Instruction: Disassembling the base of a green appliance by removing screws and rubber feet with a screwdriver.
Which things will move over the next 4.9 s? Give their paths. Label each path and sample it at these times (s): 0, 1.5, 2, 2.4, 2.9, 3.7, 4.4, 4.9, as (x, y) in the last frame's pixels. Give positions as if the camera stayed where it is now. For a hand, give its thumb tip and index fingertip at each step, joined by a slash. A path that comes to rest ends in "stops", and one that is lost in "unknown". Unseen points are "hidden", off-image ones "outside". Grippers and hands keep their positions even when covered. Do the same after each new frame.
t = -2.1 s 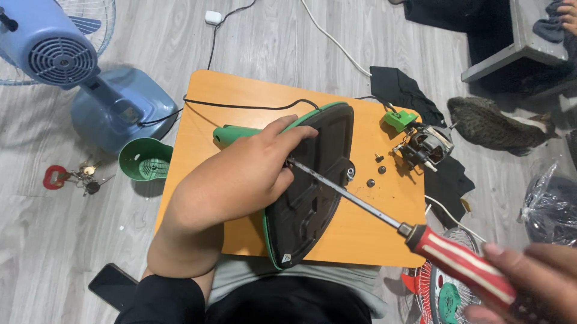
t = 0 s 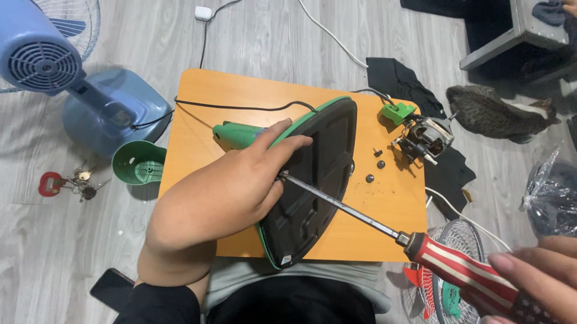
green fan base with black underside: (309, 180) (309, 181) (311, 182) (310, 181) (311, 179) (315, 190) (310, 180) (320, 174)
screwdriver with stars-and-stripes handle: (413, 244) (420, 217) (424, 220) (418, 233) (417, 239) (409, 238) (422, 253) (420, 258)
left hand: (268, 185)/(298, 139) (271, 185)/(300, 140) (278, 186)/(303, 140) (273, 185)/(301, 137) (272, 189)/(301, 139) (275, 199)/(303, 147) (278, 208)/(296, 177) (276, 211)/(295, 191)
right hand: (487, 320)/(505, 259) (502, 265)/(489, 212) (481, 267)/(465, 224) (501, 276)/(454, 233) (466, 290)/(468, 265) (502, 292)/(487, 256) (512, 293)/(529, 270) (476, 302)/(492, 272)

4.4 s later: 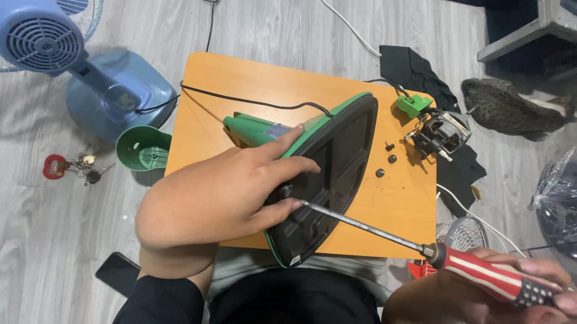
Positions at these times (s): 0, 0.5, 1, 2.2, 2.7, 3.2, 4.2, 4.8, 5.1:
green fan base with black underside: (322, 176) (330, 170) (326, 174) (330, 173) (330, 173) (327, 177) (285, 178) stops
screwdriver with stars-and-stripes handle: (435, 255) (429, 256) (423, 270) hidden hidden (368, 263) (479, 247) (444, 210) (442, 206)
left hand: (287, 204)/(306, 172) (285, 207)/(305, 187) (281, 204)/(308, 179) (281, 202)/(310, 169) (280, 198)/(310, 166) (275, 197)/(307, 165) (202, 220)/(218, 195) (209, 204)/(228, 176) (200, 203)/(199, 169)
right hand: (534, 304)/(555, 281) (486, 304)/(506, 275) (491, 308)/(515, 295) unknown

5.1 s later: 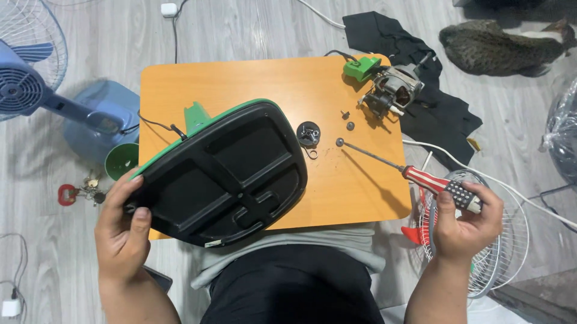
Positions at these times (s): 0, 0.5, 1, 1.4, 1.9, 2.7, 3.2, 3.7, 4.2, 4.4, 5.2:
green fan base with black underside: (225, 175) (212, 180) stops
screwdriver with stars-and-stripes handle: (408, 172) (402, 167) (447, 201) (449, 198) (392, 135) (477, 178) (451, 203) (447, 216) (432, 220) (427, 226) (427, 213)
black rubber foot with screw: (339, 142) (337, 143) (317, 159) hidden hidden (271, 201) (248, 225) (255, 217) (257, 219) (252, 208) (253, 205)
left hand: (148, 210)/(142, 181) (149, 215)/(119, 180) (294, 212)/(284, 177) (305, 195)/(307, 182) (333, 206)/(339, 192) (258, 224)/(247, 210) (223, 243)/(203, 237) (230, 234)/(203, 218) (228, 231)/(203, 211) (224, 223)/(200, 204) (224, 221)/(208, 213)
right hand: (447, 188)/(469, 184) (438, 182)/(460, 177) (526, 227)/(557, 214) (532, 235)/(556, 197) (433, 150)/(423, 147) (561, 194)/(558, 143) (542, 243)/(520, 185) (519, 254)/(517, 198) (520, 265)/(505, 200) (499, 257)/(506, 209) (494, 221)/(514, 197)

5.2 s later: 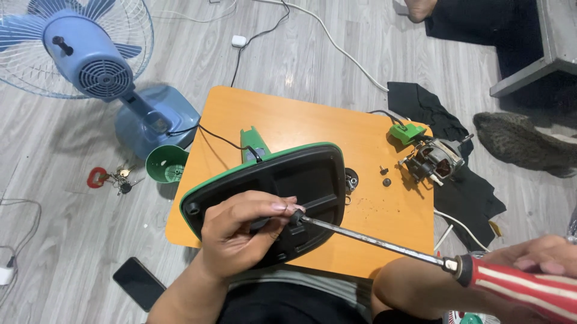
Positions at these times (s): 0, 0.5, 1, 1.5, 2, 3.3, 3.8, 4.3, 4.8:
screwdriver with stars-and-stripes handle: (456, 267) (436, 278) (431, 280) (440, 221) (459, 218) (449, 208) stops
black rubber foot with screw: (297, 217) (281, 214) (276, 217) (276, 222) (300, 225) (303, 229) (300, 226) stops
left hand: (283, 221)/(280, 208) (270, 222)/(263, 208) (277, 228)/(263, 213) (283, 235)/(260, 224) (298, 238)/(280, 233) (313, 241)/(299, 225) (313, 239)/(302, 218) (316, 243)/(305, 208) (314, 242)/(299, 199)
right hand: (528, 290)/(550, 270) (520, 311)/(539, 282) (531, 310)/(542, 288) (557, 250)/(567, 204) (576, 236)/(545, 192) (562, 209)/outside (560, 215)/outside stops

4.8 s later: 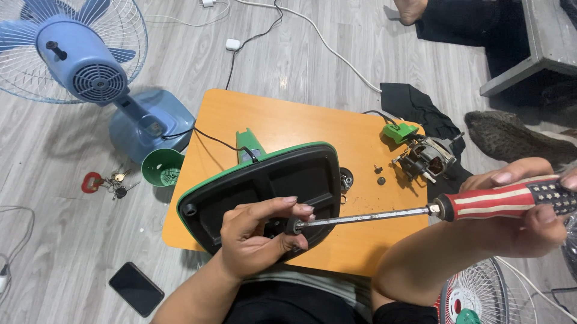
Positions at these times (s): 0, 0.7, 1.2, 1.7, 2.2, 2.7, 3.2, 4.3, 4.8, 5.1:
screwdriver with stars-and-stripes handle: (442, 208) (444, 244) (398, 261) (383, 258) (386, 249) (403, 220) (405, 219) (389, 245) (416, 264) (415, 273)
black rubber foot with screw: (294, 226) (291, 233) (301, 258) (322, 236) (334, 220) (349, 166) (340, 163) (308, 201) (300, 224) (302, 227)
left hand: (307, 243)/(293, 201) (303, 243)/(295, 223) (306, 287)/(303, 252) (330, 271)/(335, 225) (313, 244)/(310, 195) (226, 199)/(213, 157) (220, 203)/(220, 170) (313, 212)/(314, 186) (312, 235)/(309, 213) (312, 235)/(311, 215)
right hand: (542, 212)/(565, 180) (544, 281)/(521, 228) (445, 281)/(463, 269) (417, 273)/(423, 261) (417, 264)/(421, 254) (435, 248)/(445, 241) (439, 249)/(454, 243) (429, 270)/(442, 259) (461, 291)/(481, 276) (467, 302)/(492, 290)

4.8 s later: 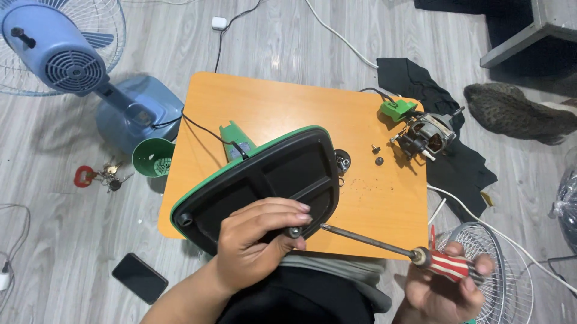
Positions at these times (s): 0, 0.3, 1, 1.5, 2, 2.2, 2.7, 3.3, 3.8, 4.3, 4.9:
screwdriver with stars-and-stripes handle: (417, 256) (416, 263) (438, 284) (448, 287) (445, 269) (437, 268) (449, 303) (457, 294) (456, 300) (446, 293) (433, 274)
black rubber foot with screw: (295, 231) (297, 234) (297, 246) (298, 241) (298, 242) (299, 244) (306, 247) (309, 244) (306, 244) (310, 238) hidden
left hand: (308, 242)/(304, 220) (309, 241)/(307, 221) (307, 250)/(303, 234) (304, 246)/(304, 231) (302, 242)/(307, 231) (305, 247)/(308, 232) (307, 253)/(315, 241) (315, 247)/(318, 234) (312, 249)/(315, 236) (307, 239)/(319, 230) (310, 261)/(331, 242)
right hand: (462, 282)/(483, 268) (468, 291)/(493, 279) (503, 307)/(533, 274) (535, 310)/(562, 273) (546, 303)/(528, 266) (535, 298)/(531, 269) outside/(529, 314) outside/(547, 290) outside/(548, 305) outside/(524, 315) (507, 294)/(535, 270)

